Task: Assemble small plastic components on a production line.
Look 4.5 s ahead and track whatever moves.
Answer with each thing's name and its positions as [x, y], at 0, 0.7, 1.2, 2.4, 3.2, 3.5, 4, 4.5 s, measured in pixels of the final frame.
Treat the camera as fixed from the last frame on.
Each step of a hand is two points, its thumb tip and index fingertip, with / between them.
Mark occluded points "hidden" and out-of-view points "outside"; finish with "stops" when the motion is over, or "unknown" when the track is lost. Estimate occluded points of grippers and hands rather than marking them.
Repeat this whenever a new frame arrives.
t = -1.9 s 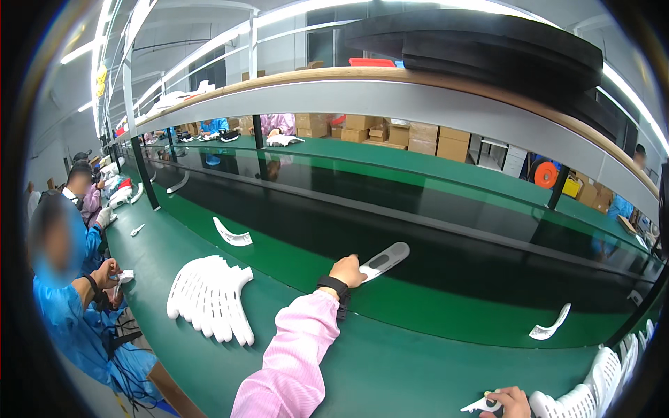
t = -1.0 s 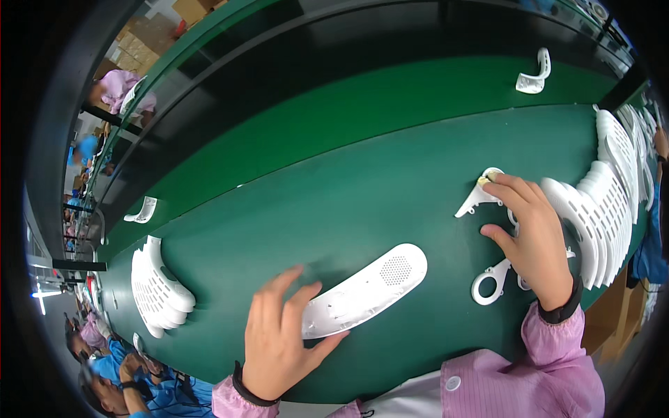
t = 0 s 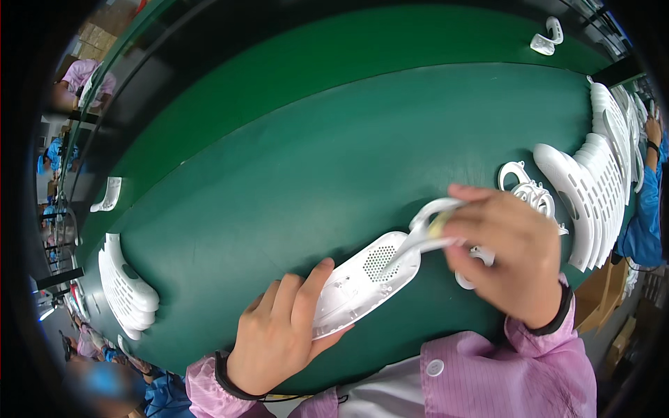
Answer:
curved white plastic shell: [361, 285] [357, 286] [355, 287] [341, 287] [331, 289] [327, 291] [333, 286] [344, 288]
white plastic ring bracket: [423, 230] [361, 261] [364, 260] [371, 245] [345, 258] [327, 261] [336, 260] [356, 263]
left hand: [340, 327]/[317, 263] [342, 327]/[307, 259] [341, 327]/[307, 251] [337, 319]/[287, 241] [327, 314]/[298, 252] [318, 316]/[298, 261] [319, 319]/[311, 265] [331, 318]/[332, 270]
right hand: [454, 240]/[447, 226] [409, 280]/[395, 261] [394, 280]/[382, 261] [401, 262]/[391, 247] [371, 280]/[365, 263] [353, 274]/[347, 262] [363, 285]/[366, 263] [380, 291]/[376, 269]

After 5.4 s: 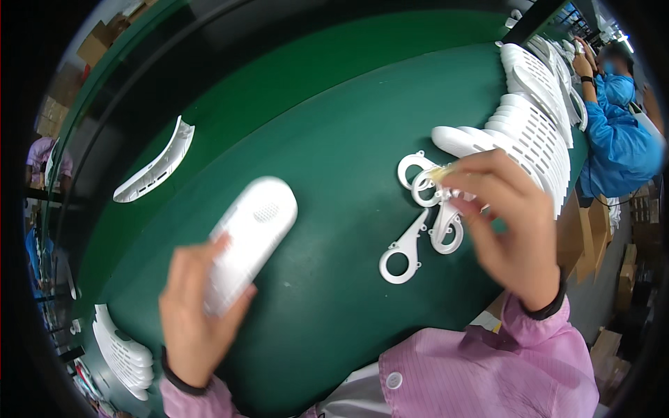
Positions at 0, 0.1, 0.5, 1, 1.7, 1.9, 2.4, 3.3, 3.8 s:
curved white plastic shell: [249, 240] [220, 160] [455, 19] stops
curved white plastic shell: [160, 167] [160, 167] [160, 167] [144, 147] [266, 203] [262, 222] [322, 287] [325, 298] [317, 300]
white plastic ring bracket: [261, 217] [238, 130] hidden hidden hidden hidden hidden hidden hidden
white plastic ring bracket: hidden [455, 200] [451, 193] [420, 189] [396, 188] [393, 183] [349, 255] [340, 274] [335, 269]
left hand: [243, 294]/[224, 240] [217, 213]/[192, 146] [133, 163]/[123, 120] [144, 166]/[147, 154] [291, 198]/[254, 134] [270, 251]/[257, 194] [325, 333]/[282, 307] [324, 346]/[297, 269] [316, 343]/[304, 285]
right hand: [461, 201]/[446, 182] [489, 194]/[477, 180] [477, 212]/[456, 188] [453, 181]/[433, 164] [426, 193]/[417, 172] [417, 192]/[416, 171] [364, 259]/[361, 252] [372, 289]/[361, 269] [357, 311]/[354, 276]

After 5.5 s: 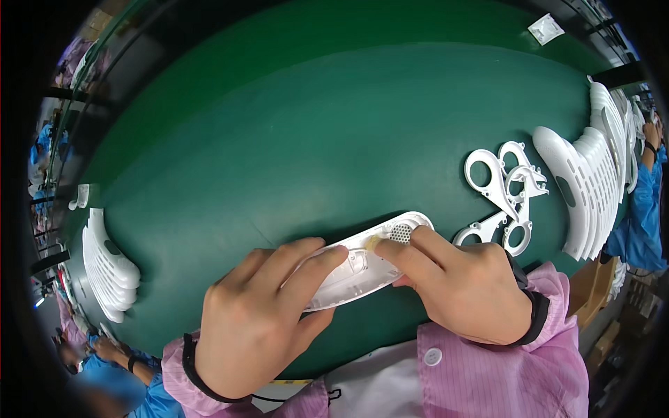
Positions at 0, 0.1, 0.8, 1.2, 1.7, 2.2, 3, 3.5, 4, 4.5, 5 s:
curved white plastic shell: [361, 266] [362, 265] [196, 82] hidden hidden hidden hidden hidden hidden hidden hidden
curved white plastic shell: [80, 196] [80, 196] [80, 196] [80, 196] hidden hidden [126, 139] [139, 96] [164, 44] [277, 96] [313, 141]
white plastic ring bracket: [488, 180] [488, 180] [488, 180] [488, 180] [459, 202] [446, 189] [486, 191] [426, 167] [527, 161] [405, 173] [438, 169]
left hand: [316, 308]/[336, 255] [316, 306]/[336, 253] [181, 155]/[149, 93] [48, 220]/[49, 185] [243, 126]/[236, 75] [228, 165]/[208, 161] [144, 101]/[115, 112] [123, 114]/[118, 101] [129, 114]/[134, 88] [238, 161]/[242, 121] [330, 221]/[309, 149]
right hand: [416, 273]/[387, 242] [415, 272]/[386, 240] [509, 182]/[504, 139] [489, 177]/[477, 136] [463, 194]/[453, 163] [443, 188]/[443, 171] [502, 182]/[526, 168] [425, 187]/[423, 177] [467, 222]/[477, 204] [412, 210]/[402, 193] [439, 213]/[456, 186]

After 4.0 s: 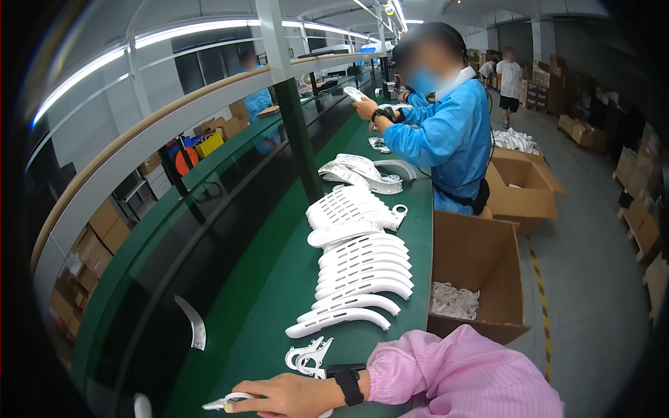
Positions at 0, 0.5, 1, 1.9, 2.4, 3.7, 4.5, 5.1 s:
curved white plastic shell: [142, 407] [225, 411] outside outside outside outside [132, 385] [132, 385]
white plastic ring bracket: [230, 401] [269, 410] [279, 396] [273, 397] [268, 412] [281, 413] hidden hidden
right hand: [264, 415]/[248, 413] [298, 415]/[283, 415] [307, 405]/[295, 392] [288, 391]/[280, 383] [287, 410]/[281, 407] [294, 411]/[281, 409] [209, 359]/[187, 343] [310, 340]/[295, 340]

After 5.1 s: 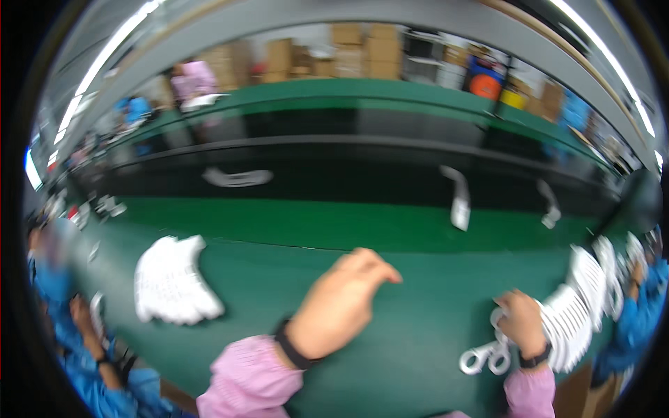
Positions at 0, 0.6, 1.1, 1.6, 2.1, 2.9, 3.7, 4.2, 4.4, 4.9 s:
curved white plastic shell: [237, 178] [237, 178] [237, 178] [279, 176] [290, 178] [307, 177] [373, 188] [406, 287] [421, 289] [432, 319]
white plastic ring bracket: [500, 318] [457, 302] [453, 316] [462, 304] [443, 322] [442, 331] [435, 324] [453, 314] [446, 314] [465, 311]
left hand: [370, 288]/[397, 278] [379, 276]/[377, 266] [327, 202]/[319, 194] [282, 176]/[264, 164] [281, 182]/[274, 173] [298, 175]/[292, 159] [335, 215]/[334, 195] [345, 311]/[348, 279] [368, 314]/[370, 274] [391, 351]/[384, 314]
right hand: [507, 316]/[503, 304] [475, 301]/[474, 285] [455, 325]/[459, 314] [461, 309]/[463, 302] [456, 320]/[460, 314] [445, 345]/[444, 324] [443, 331]/[441, 319] [467, 320]/[473, 300] [441, 334]/[452, 313] [468, 323]/[472, 315]

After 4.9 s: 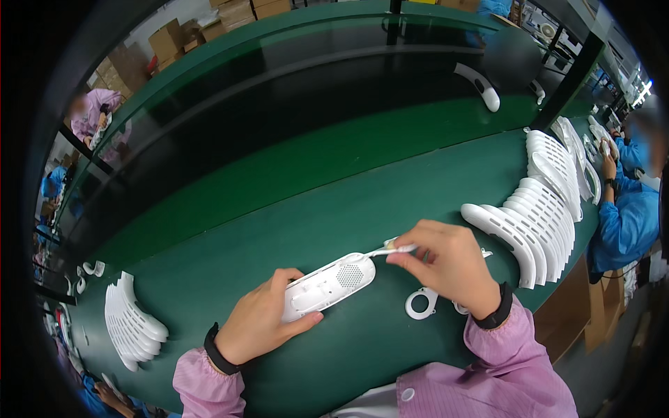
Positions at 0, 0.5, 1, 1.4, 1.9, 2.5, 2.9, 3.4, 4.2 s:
curved white plastic shell: [326, 286] [332, 295] [327, 299] [325, 299] [329, 295] [292, 185] [302, 165] stops
white plastic ring bracket: [385, 251] [350, 279] [349, 281] [349, 280] [355, 276] hidden hidden hidden hidden
white plastic ring bracket: [467, 255] [467, 255] [467, 255] [467, 255] [467, 255] [464, 255] [462, 255] [454, 259] [260, 337]
white plastic ring bracket: hidden hidden hidden hidden hidden hidden [459, 303] [459, 303] [449, 279]
left hand: [318, 320]/[295, 280] [337, 330]/[313, 290] [334, 334]/[326, 283] [333, 330]/[328, 290] [332, 329]/[329, 291] [259, 217]/[255, 178] [307, 310]/[318, 273] [308, 287]/[308, 242] [279, 337]/[278, 323]
right hand: [398, 263]/[400, 251] [370, 291]/[367, 282] [359, 305]/[360, 289] [366, 300]/[357, 283] [378, 297]/[361, 285] [440, 274]/[444, 242] [485, 273]/[482, 253] [456, 253]/[450, 236] [426, 325]/[437, 308]

